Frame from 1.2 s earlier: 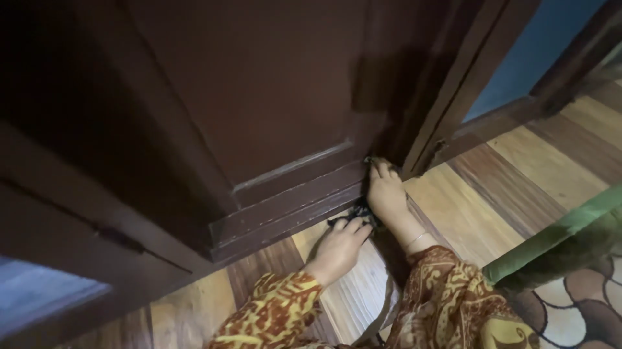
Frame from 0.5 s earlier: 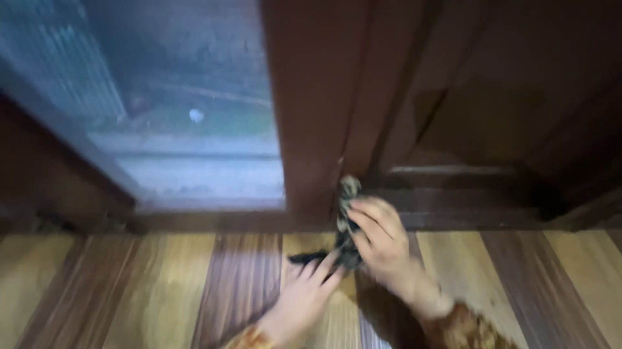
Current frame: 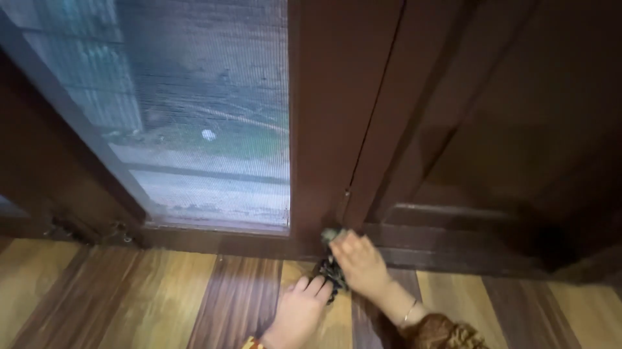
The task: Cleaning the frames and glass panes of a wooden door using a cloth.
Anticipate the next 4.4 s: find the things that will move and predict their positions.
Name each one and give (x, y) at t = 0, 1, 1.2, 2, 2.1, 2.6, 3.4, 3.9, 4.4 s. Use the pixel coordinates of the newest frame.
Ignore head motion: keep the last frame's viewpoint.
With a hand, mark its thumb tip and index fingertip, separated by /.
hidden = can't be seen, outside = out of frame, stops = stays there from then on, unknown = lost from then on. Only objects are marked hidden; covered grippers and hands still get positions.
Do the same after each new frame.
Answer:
black patterned cloth: (330, 268) (334, 288) (328, 298) (227, 248) (226, 248) (345, 284) (326, 230) (298, 252) (362, 262)
left hand: (324, 303)/(327, 283) (322, 319)/(329, 300) (312, 312)/(316, 299) (295, 306)/(293, 296) (296, 306)/(294, 297) (327, 317)/(336, 296) (296, 236)/(308, 215) (281, 286)/(287, 250) (334, 275)/(348, 261)
right hand: (341, 251)/(335, 235) (328, 263)/(310, 253) (290, 263)/(268, 252) (228, 268)/(208, 253) (239, 268)/(217, 253) (355, 266)/(333, 254) (338, 206)/(352, 183) (323, 227)/(321, 209) (383, 234)/(385, 215)

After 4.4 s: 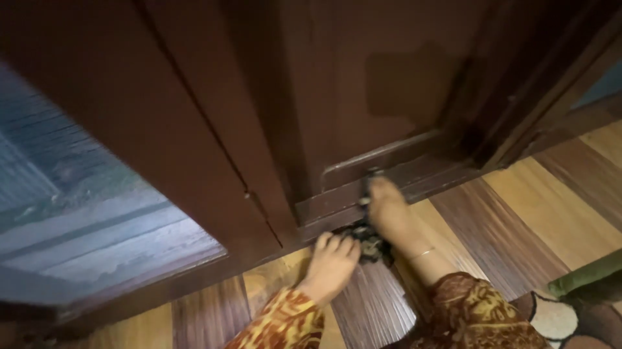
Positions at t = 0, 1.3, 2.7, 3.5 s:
black patterned cloth: (367, 238) (424, 242) (355, 237) (378, 225)
left hand: (348, 261)/(355, 243) (405, 256)/(414, 246) (325, 263)/(335, 247) (354, 250)/(359, 236)
right hand: (375, 203)/(370, 185) (416, 197)/(408, 184) (358, 199)/(356, 188) (389, 185)/(382, 173)

